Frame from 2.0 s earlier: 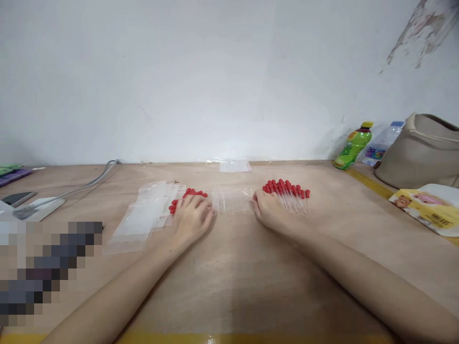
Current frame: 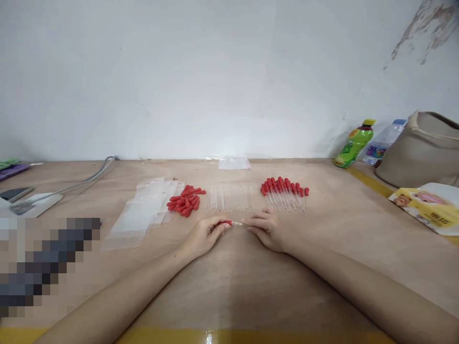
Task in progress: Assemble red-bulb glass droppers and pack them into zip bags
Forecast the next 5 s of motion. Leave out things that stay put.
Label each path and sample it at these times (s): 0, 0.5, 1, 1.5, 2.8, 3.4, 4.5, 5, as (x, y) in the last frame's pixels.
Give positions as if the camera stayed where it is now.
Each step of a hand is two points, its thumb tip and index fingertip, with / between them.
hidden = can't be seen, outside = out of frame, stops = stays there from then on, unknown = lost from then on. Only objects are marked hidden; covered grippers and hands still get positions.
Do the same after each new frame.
red rubber bulb: (226, 223) (226, 225) (228, 228) (226, 228) (227, 231) (227, 231) (227, 232) (233, 229)
left hand: (227, 224)/(232, 224) (229, 229)/(233, 222) (231, 232)/(235, 228) (232, 232)/(233, 231) (232, 234)/(234, 234) (234, 236)/(235, 229) (232, 237)/(234, 231) (228, 234)/(232, 218)
right hand: (250, 227)/(241, 224) (251, 227)/(244, 224) (250, 227)/(248, 231) (249, 226)/(248, 230) (246, 230)/(245, 234) (248, 230)/(248, 231) (245, 232)/(244, 236) (251, 227)/(251, 230)

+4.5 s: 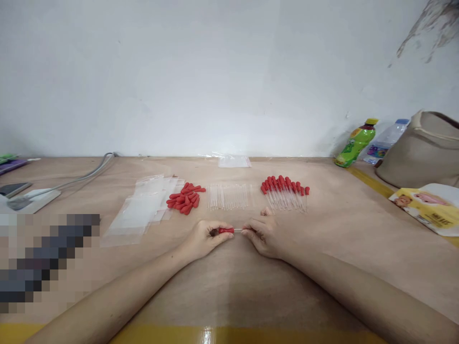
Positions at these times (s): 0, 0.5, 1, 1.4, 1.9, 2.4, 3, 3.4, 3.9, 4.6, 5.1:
clear glass dropper tube: (243, 230) (249, 226) (286, 187) (274, 198) hidden hidden hidden hidden hidden hidden hidden
red rubber bulb: (227, 230) (233, 226) (278, 175) hidden hidden hidden hidden hidden hidden hidden hidden
clear glass dropper tube: hidden hidden hidden hidden (248, 196) (256, 205) (254, 205) (249, 217) (246, 219) (245, 226) (246, 226)
red rubber bulb: hidden hidden hidden hidden hidden hidden (210, 200) (228, 226) (229, 220) (231, 226) (230, 227)
left hand: (232, 234)/(234, 229) (228, 232)/(232, 215) (232, 243)/(241, 228) (232, 241)/(241, 228) (232, 243)/(241, 228) (196, 195)/(188, 199) (209, 205)/(206, 206) (230, 228)/(234, 220) (232, 222)/(236, 221) (233, 226)/(236, 229) (234, 229)/(237, 228)
right hand: (245, 230)/(244, 234) (251, 225)/(251, 228) (281, 184)/(286, 192) (270, 188)/(275, 195) (251, 194)/(253, 195) (265, 208)/(263, 207) (263, 210)/(259, 209) (259, 218)/(255, 219) (254, 221)/(246, 218) (251, 226)/(243, 226) (251, 227)/(244, 226)

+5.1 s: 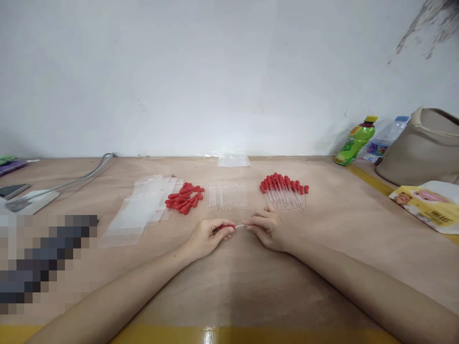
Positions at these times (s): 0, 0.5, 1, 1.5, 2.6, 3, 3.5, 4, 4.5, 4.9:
clear glass dropper tube: (245, 226) (244, 223) (243, 227) (241, 230) (238, 226) (240, 228) (272, 188) (262, 196) stops
red rubber bulb: (229, 226) (228, 224) (226, 228) (225, 231) (221, 227) (223, 226) (266, 174) (257, 185) (256, 185) (254, 184)
clear glass dropper tube: hidden hidden hidden hidden hidden hidden hidden hidden (244, 197) (247, 188)
left hand: (232, 229)/(236, 228) (233, 226)/(235, 226) (235, 231)/(234, 228) (234, 233)/(236, 230) (231, 232)/(231, 228) (229, 231)/(231, 221) (227, 229)/(234, 221) (227, 230)/(232, 225) (227, 230)/(233, 227) (223, 224)/(225, 224)
right hand: (250, 227)/(243, 226) (250, 223)/(244, 224) (249, 227)/(244, 230) (242, 230)/(243, 241) (242, 226)/(249, 240) (245, 229)/(250, 237) (270, 184)/(277, 194) (260, 192)/(266, 198) (244, 192)/(248, 192) (248, 189)/(250, 193)

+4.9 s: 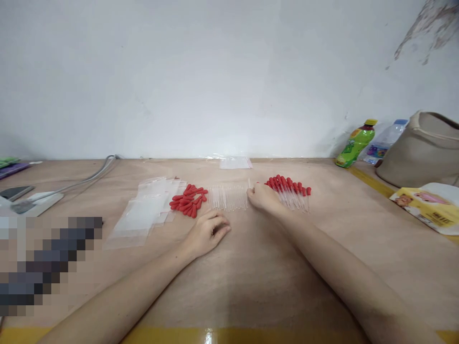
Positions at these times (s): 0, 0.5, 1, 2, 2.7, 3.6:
clear glass dropper tube: (250, 189) (256, 209) (251, 211) (246, 226) (246, 224) (243, 226)
left hand: (228, 226)/(229, 225) (198, 210)/(192, 209) (231, 226)/(230, 224) (233, 227)/(236, 229) (235, 229)/(236, 227) (235, 231)/(237, 229)
right hand: (251, 191)/(253, 194) (259, 212)/(259, 214) (258, 215)/(254, 213) (251, 228)/(244, 229) (252, 223)/(251, 226) (243, 225)/(248, 234)

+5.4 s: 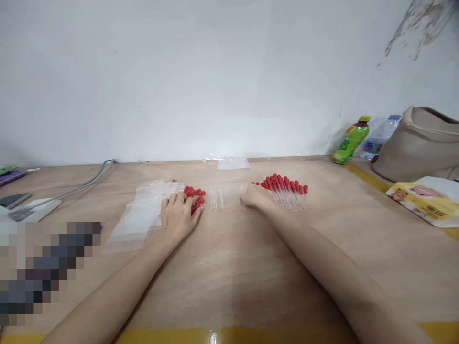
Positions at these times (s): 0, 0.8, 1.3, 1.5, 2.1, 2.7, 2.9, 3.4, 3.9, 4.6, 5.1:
clear glass dropper tube: (242, 198) (248, 216) (245, 222) (244, 225) (244, 231) (242, 233) (242, 234) (267, 198) hidden hidden hidden
red rubber bulb: hidden (226, 226) (227, 222) (227, 224) (228, 233) (226, 234) (226, 234) (260, 186) hidden hidden hidden
clear glass dropper tube: hidden hidden hidden hidden hidden hidden hidden hidden hidden (241, 197) (248, 216)
left hand: (201, 205)/(194, 206) (230, 229)/(232, 224) (229, 223)/(232, 223) (231, 227)/(233, 225) (234, 235)/(235, 235) (232, 237)/(234, 235) (232, 238)/(235, 234) (228, 231)/(234, 225) (229, 231)/(235, 226) (229, 231)/(234, 226) (204, 200)/(205, 199)
right hand: (243, 195)/(247, 196) (257, 219)/(254, 221) (253, 224)/(250, 226) (253, 227)/(249, 229) (251, 229)/(251, 236) (245, 233)/(248, 243) (244, 232)/(248, 242) (267, 195)/(268, 204) (259, 190)/(267, 196) (242, 195)/(244, 197) (254, 219)/(259, 221)

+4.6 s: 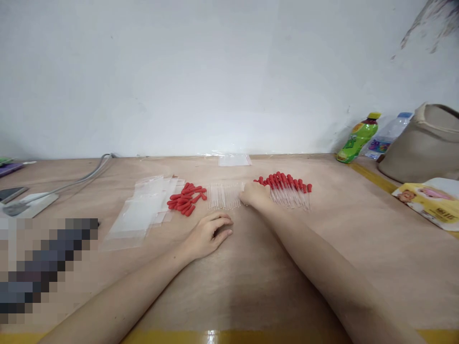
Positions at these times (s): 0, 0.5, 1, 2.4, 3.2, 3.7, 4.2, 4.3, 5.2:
clear glass dropper tube: (242, 195) (250, 215) (250, 212) (245, 228) (245, 225) (243, 226) (252, 217) (263, 199) hidden
red rubber bulb: hidden hidden (212, 200) (230, 228) (228, 225) (227, 226) (237, 213) (249, 192) hidden
left hand: (230, 230)/(236, 225) (204, 198)/(205, 196) (208, 205)/(214, 201) (233, 231)/(236, 232) (234, 229)/(236, 225) (235, 229)/(237, 227) (228, 229)/(231, 215) (227, 228)/(232, 216) (228, 228)/(235, 219)
right hand: (244, 193)/(245, 195) (257, 218)/(261, 220) (255, 218)/(257, 217) (250, 227)/(245, 230) (252, 226)/(249, 227) (244, 226)/(243, 231) (254, 215)/(253, 221) (263, 198)/(265, 207) (281, 219)/(290, 209)

